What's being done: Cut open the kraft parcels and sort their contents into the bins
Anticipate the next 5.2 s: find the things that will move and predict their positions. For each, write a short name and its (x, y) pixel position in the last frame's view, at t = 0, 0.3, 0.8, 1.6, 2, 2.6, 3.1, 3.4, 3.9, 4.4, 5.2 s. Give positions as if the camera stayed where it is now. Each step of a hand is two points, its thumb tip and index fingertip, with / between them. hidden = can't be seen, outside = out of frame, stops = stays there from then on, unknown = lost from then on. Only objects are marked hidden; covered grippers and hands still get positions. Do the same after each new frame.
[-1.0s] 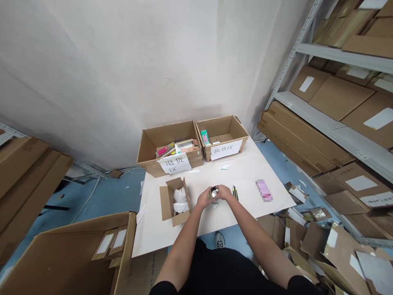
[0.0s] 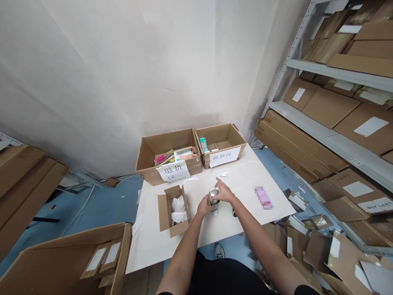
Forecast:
small green and white product box: (214, 203) (215, 202) (217, 206) (217, 206) (217, 206) (217, 206) (217, 206) (216, 203) (215, 203) (212, 203) (198, 181)
white bottle with silver cap: (214, 196) (215, 176) (213, 179) (214, 182) (212, 175) (210, 182) (210, 185) (213, 192) (214, 200) hidden hidden
right hand: (214, 198)/(214, 188) (213, 177)/(217, 167) (209, 175)/(214, 166) (213, 195)/(220, 166) (210, 194)/(222, 166) (211, 197)/(218, 170) (222, 193)/(223, 182) (218, 205)/(218, 191) (214, 207)/(214, 195) (214, 208)/(216, 198) (202, 187)/(203, 182)

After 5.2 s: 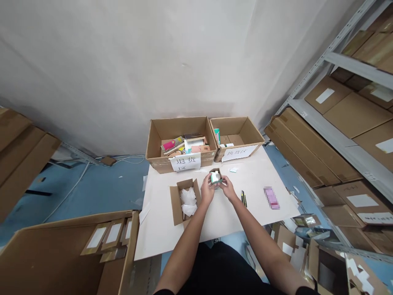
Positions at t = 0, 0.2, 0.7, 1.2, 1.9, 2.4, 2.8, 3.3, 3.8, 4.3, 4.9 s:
small green and white product box: (215, 178) (213, 164) (235, 135) (240, 137) stops
open kraft box with white padding: (186, 202) (186, 202) (186, 202) (186, 202) (186, 202) (186, 202) (190, 204) (192, 187) (245, 149) (334, 177) hidden
left hand: (217, 183)/(212, 173) (215, 170)/(211, 160) (233, 142)/(231, 131) (240, 141)/(238, 131) (227, 145)/(225, 135) (186, 187)/(185, 174) (192, 226)/(191, 215) (193, 207)/(194, 206) (241, 170)/(241, 169) (318, 188)/(318, 187) (348, 208)/(359, 204)
right hand: (219, 184)/(219, 178) (217, 171)/(218, 164) (236, 142)/(236, 135) (244, 140)/(240, 133) (240, 147)/(239, 137) (197, 181)/(193, 168) (197, 219)/(193, 209) (203, 205)/(202, 205) (247, 172)/(247, 171) (326, 198)/(327, 196) (373, 232)/(382, 228)

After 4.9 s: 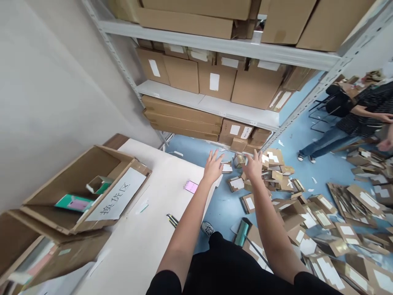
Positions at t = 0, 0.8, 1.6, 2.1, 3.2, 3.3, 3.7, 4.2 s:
left hand: (221, 165)/(224, 155) (96, 256)/(75, 248) unknown
right hand: (243, 163)/(244, 155) (113, 226)/(98, 214) unknown

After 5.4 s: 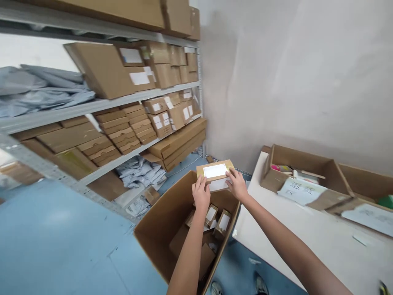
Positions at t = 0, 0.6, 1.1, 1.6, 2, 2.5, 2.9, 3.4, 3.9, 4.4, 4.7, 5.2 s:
taped kraft parcel with white label: (216, 174) (289, 207) (285, 222) (282, 221) (281, 221) (288, 224) (289, 225) (297, 227) (297, 226) (293, 224) (290, 224) hidden
black and yellow utility knife: (383, 288) (383, 288) (383, 288) (383, 288) (380, 290) (310, 213) (303, 213) (328, 250) (327, 236) (351, 245) (349, 255) (342, 253)
left hand: (207, 185)/(207, 177) (287, 213)/(288, 204) (304, 232)/(287, 216) (297, 230)/(289, 209) (298, 232)/(288, 209) (298, 234)/(289, 209) (298, 234)/(291, 210) (301, 234)/(293, 210) (311, 236)/(299, 218) (313, 235)/(308, 220) (318, 237)/(308, 220) unknown
right hand: (228, 181)/(225, 173) (312, 225)/(307, 214) (315, 227)/(310, 219) (356, 249)/(351, 237) outside (312, 222)/(309, 211) (307, 224)/(301, 213) (339, 270)/(327, 255) (328, 244)/(325, 241) (351, 240)/(347, 246) (340, 242)/(342, 249) (332, 237)/(335, 248)

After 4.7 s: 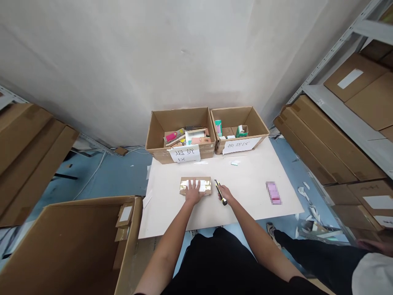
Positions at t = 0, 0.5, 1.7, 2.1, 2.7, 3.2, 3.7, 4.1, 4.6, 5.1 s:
taped kraft parcel with white label: (196, 186) hidden (198, 186) (210, 185) (207, 186) (206, 186) (206, 187) (206, 186) (214, 189) (201, 190)
black and yellow utility knife: (220, 193) (218, 193) (213, 191) (213, 167) (226, 176) (232, 189) (229, 187) (234, 190) (229, 177) (224, 189)
right hand: (217, 185)/(219, 189) (214, 184)/(216, 191) (208, 190)/(213, 192) (208, 172)/(215, 170) (218, 181)/(225, 178) (227, 182)/(229, 191) (223, 182)/(226, 191) (229, 186)/(233, 194) (221, 178)/(226, 179) (221, 181)/(221, 188)

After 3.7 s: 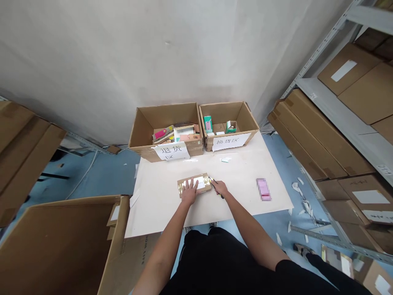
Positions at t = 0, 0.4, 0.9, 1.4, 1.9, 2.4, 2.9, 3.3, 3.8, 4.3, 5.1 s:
taped kraft parcel with white label: (194, 185) (193, 184) (202, 187) (189, 189) (169, 191) (173, 191) (178, 191) (179, 189) (178, 192) (179, 193) (181, 193)
black and yellow utility knife: (216, 185) (221, 188) (216, 174) (212, 187) (183, 194) (185, 190) (175, 181) (182, 192) (195, 187) (201, 197) (198, 198)
left hand: (199, 191)/(197, 180) (199, 190)/(197, 180) (201, 195)/(198, 186) (182, 194)/(179, 189) (162, 199)/(160, 186) (172, 203)/(171, 184) (179, 200)/(176, 185) (180, 200)/(177, 184) (182, 200)/(176, 187) (179, 200)/(181, 189) (175, 193)/(176, 184)
right hand: (211, 180)/(214, 189) (217, 184)/(221, 192) (210, 176)/(215, 177) (210, 180)/(209, 186) (179, 188)/(181, 192) (182, 188)/(184, 191) (174, 181)/(177, 182) (182, 201)/(184, 198) (188, 193)/(196, 192) (199, 188)/(199, 198) (193, 197)/(199, 200)

